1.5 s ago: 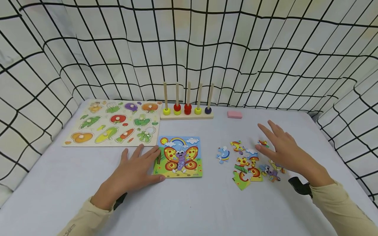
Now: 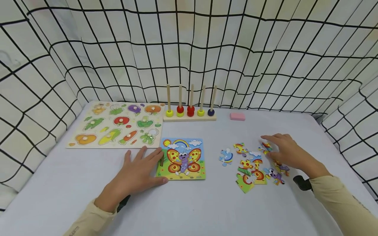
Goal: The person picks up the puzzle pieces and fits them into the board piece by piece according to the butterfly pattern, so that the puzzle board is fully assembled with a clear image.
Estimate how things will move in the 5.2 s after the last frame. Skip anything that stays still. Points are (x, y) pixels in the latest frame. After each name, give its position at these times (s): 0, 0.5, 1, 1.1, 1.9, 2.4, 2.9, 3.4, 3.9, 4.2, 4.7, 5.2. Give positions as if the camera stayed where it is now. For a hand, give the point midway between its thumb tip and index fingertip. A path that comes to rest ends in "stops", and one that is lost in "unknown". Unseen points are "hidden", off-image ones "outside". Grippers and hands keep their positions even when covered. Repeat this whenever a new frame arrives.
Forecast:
sun puzzle piece: (266, 147) (266, 146) (266, 146) (267, 146) (267, 149) (268, 149) (269, 149) (264, 147) (247, 149) (234, 149) (213, 150) (198, 146)
right hand: (255, 146) (254, 148) (254, 148) (253, 149) (254, 150) (257, 152) (257, 151) (253, 144) (237, 144) (227, 144) (207, 144) (192, 143)

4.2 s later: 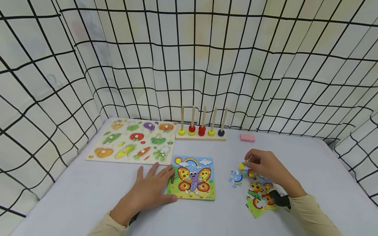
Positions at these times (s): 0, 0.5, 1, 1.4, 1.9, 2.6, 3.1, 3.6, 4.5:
sun puzzle piece: (245, 168) (224, 167) (209, 163) (197, 161) (188, 160) (180, 160) stops
right hand: (237, 163) (217, 161) (203, 159) (193, 157) (184, 156) (178, 158) (177, 159) (176, 158) (200, 151)

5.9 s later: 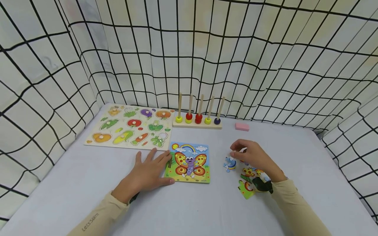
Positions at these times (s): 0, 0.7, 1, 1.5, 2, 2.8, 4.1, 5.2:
blue rainbow puzzle piece: (230, 163) (231, 162) (231, 162) (231, 162) (231, 162) (228, 158) (223, 158) (209, 150)
right hand: (223, 152) (218, 166) (218, 166) (219, 166) (218, 165) (219, 157) (217, 154) (204, 147)

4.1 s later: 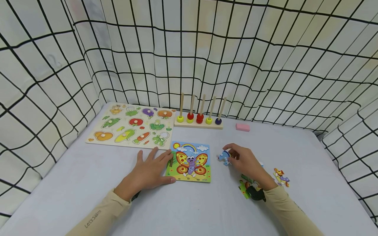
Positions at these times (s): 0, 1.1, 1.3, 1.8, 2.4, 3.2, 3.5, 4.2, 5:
blue rainbow puzzle piece: (224, 157) (210, 150) (205, 149) (196, 149) (191, 149) stops
right hand: (218, 154) (205, 147) (201, 146) (191, 144) (185, 144) (182, 146) (184, 147) (183, 147) (185, 144)

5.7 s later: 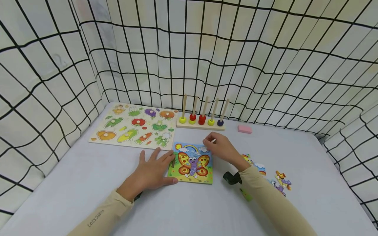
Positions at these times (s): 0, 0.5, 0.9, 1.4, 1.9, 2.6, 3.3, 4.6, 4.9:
right hand: (196, 142) (208, 141) (217, 143) (225, 147) (231, 152) (241, 158) (250, 170) (247, 169) (249, 165)

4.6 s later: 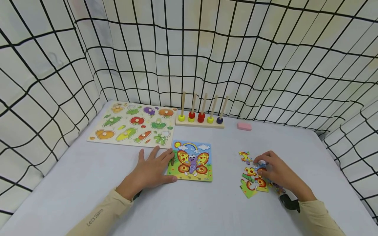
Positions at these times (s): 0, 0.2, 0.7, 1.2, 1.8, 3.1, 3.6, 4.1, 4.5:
cloud and wing puzzle piece: (260, 165) (259, 165) (259, 164) (257, 162) (241, 159) (214, 151) (207, 148) (204, 148) (203, 149)
right hand: (247, 167) (248, 163) (250, 165) (250, 159) (234, 155) (208, 147) (202, 145) (197, 145) (196, 145)

